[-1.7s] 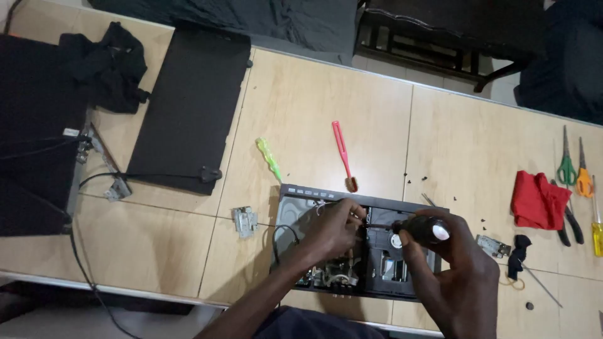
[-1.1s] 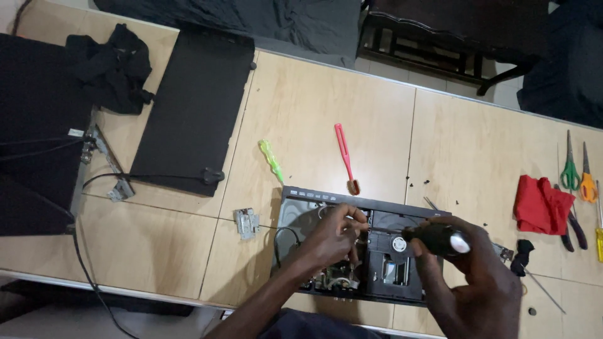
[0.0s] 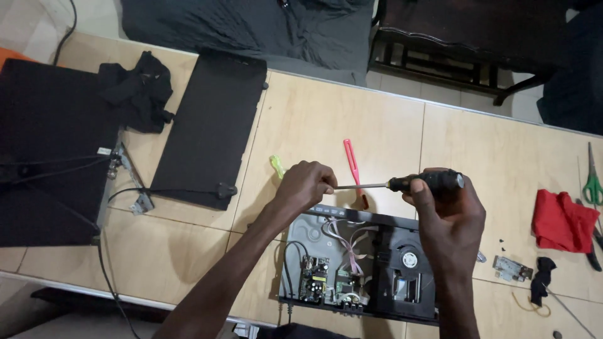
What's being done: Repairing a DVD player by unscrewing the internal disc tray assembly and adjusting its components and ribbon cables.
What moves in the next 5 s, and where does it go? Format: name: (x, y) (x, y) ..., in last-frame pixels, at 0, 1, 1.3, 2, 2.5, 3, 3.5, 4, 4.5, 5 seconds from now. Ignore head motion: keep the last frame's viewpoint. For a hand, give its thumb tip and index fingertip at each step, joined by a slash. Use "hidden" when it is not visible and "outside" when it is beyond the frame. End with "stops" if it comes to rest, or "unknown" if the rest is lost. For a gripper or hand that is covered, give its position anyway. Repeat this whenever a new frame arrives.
black-handled screwdriver: (411, 184) (589, 290) (567, 286) (548, 277) (542, 288) (517, 283) (517, 277) (532, 267) (530, 271) (522, 278)
left hand: (333, 191)/(335, 189) (333, 185)/(344, 174) (442, 258)/(437, 217) (426, 272)/(444, 228) (439, 275)/(460, 230) (471, 272)/(480, 270) (459, 262)/(497, 264) (500, 269)/(516, 265) (522, 275)/(527, 261) (486, 279)/(499, 257)
right hand: (416, 182)/(423, 176) (590, 292)/outside (561, 290)/(584, 278) (535, 280)/(559, 267) (548, 303)/(531, 292) (516, 291)/(529, 267) (539, 291)/(533, 260) (554, 281)/(547, 254) (535, 285)/(551, 259) (559, 293)/(551, 268)

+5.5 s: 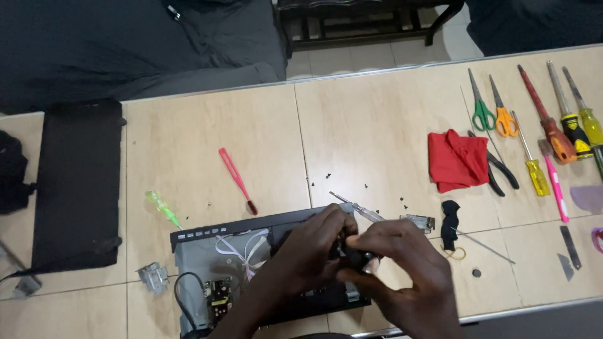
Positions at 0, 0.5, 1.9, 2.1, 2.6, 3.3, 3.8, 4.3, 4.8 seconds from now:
black-handled screwdriver: (356, 256) (362, 257) (377, 245) (378, 246) (385, 245) (442, 234) (462, 244) (463, 258) (462, 331)
small screw: hidden hidden hidden hidden hidden (348, 225) (260, 212) (204, 205) (196, 211)
left hand: (340, 261)/(348, 237) (334, 247)/(346, 238) (320, 261)/(322, 214) (322, 262)/(324, 214) (323, 262)/(326, 215) (332, 254)/(333, 216) (299, 234)/(308, 242) (196, 194)/(202, 193) (255, 237)/(254, 221)
right hand: (340, 270)/(352, 242) (347, 271)/(359, 237) (397, 268)/(386, 238) (382, 266)/(401, 236) (383, 260)/(394, 235) (479, 252)/(497, 224) (507, 254)/(493, 227) (490, 280)/(505, 250) outside/(494, 319)

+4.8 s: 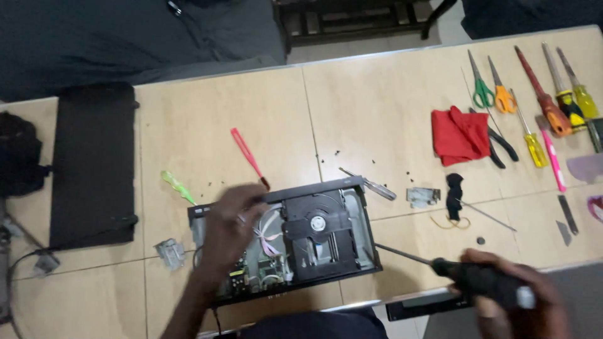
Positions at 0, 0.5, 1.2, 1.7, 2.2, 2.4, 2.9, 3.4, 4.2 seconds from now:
black-handled screwdriver: (466, 276) (426, 282) (409, 281) (395, 286) (389, 286) (387, 284) (383, 283) (381, 285) (385, 274)
open DVD player: (285, 242) (285, 242) (285, 242) (285, 242) (281, 257) (279, 258) (274, 256) stops
left hand: (267, 207)/(266, 191) (345, 286)/(346, 238) (345, 288)/(345, 235) (343, 286)/(346, 234) (363, 271)/(375, 283) (370, 281)/(377, 278) (360, 272)/(380, 268) (385, 281)/(365, 270) (381, 276)/(377, 263)
right hand: (482, 301)/(495, 263) (437, 300)/(449, 272) (413, 297)/(420, 267) (411, 303)/(393, 275) (400, 300)/(373, 284) (393, 298)/(368, 273) (363, 287)/(386, 269) (383, 312)/(369, 270) (429, 308)/(381, 280)

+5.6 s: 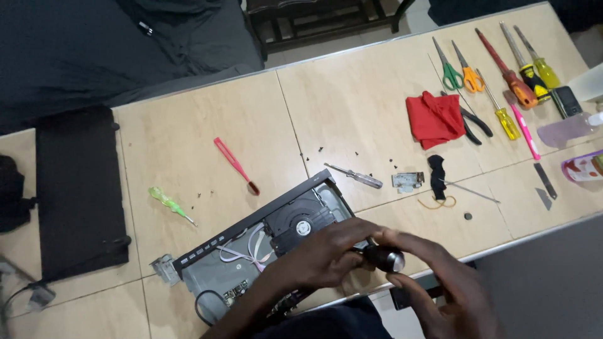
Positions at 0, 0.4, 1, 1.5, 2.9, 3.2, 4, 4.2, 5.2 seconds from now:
black-handled screwdriver: (381, 257) (383, 261) (386, 259) (390, 263) (393, 264) (399, 264) (398, 249) (405, 244) hidden
left hand: (357, 257)/(386, 231) (363, 266)/(388, 251) (376, 272)/(395, 242) (366, 260)/(385, 259) (342, 232)/(358, 227) (323, 235)/(336, 229) (324, 244)/(335, 233) (325, 244)/(335, 234) (200, 194)/(199, 183)
right hand: (395, 274)/(388, 236) (383, 291)/(383, 233) (412, 290)/(377, 259) (388, 290)/(386, 228) (401, 271)/(376, 257) (381, 275)/(392, 251) (393, 259)/(403, 234) (406, 251)/(416, 228) unknown

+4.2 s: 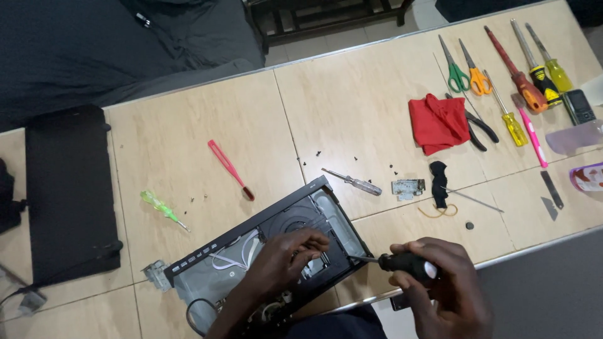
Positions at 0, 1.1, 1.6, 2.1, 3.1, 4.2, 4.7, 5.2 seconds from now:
black-handled screwdriver: (400, 264) hidden (442, 274) (409, 288) (315, 328) outside outside outside
left hand: (318, 254)/(329, 243) (191, 198)/(190, 187) (185, 191)/(194, 183) (285, 320)/(280, 292) (285, 322)/(274, 289) outside/(281, 319) outside/(274, 318) outside/(266, 320)

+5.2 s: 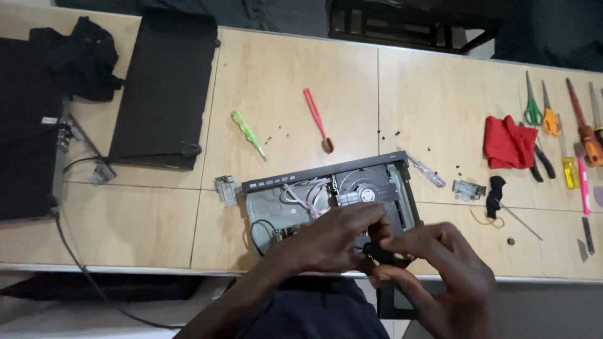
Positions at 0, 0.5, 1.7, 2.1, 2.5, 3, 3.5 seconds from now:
left hand: (379, 268)/(383, 237) (371, 267)/(397, 240) (367, 273)/(388, 246) (369, 268)/(377, 243) (359, 254)/(376, 246) (374, 252)/(382, 240) (371, 252)/(375, 241)
right hand: (384, 264)/(387, 246) (390, 268)/(393, 245) (378, 268)/(394, 242) (375, 267)/(389, 240) (375, 284)/(385, 244) (368, 273)/(376, 237) (394, 263)/(386, 226)

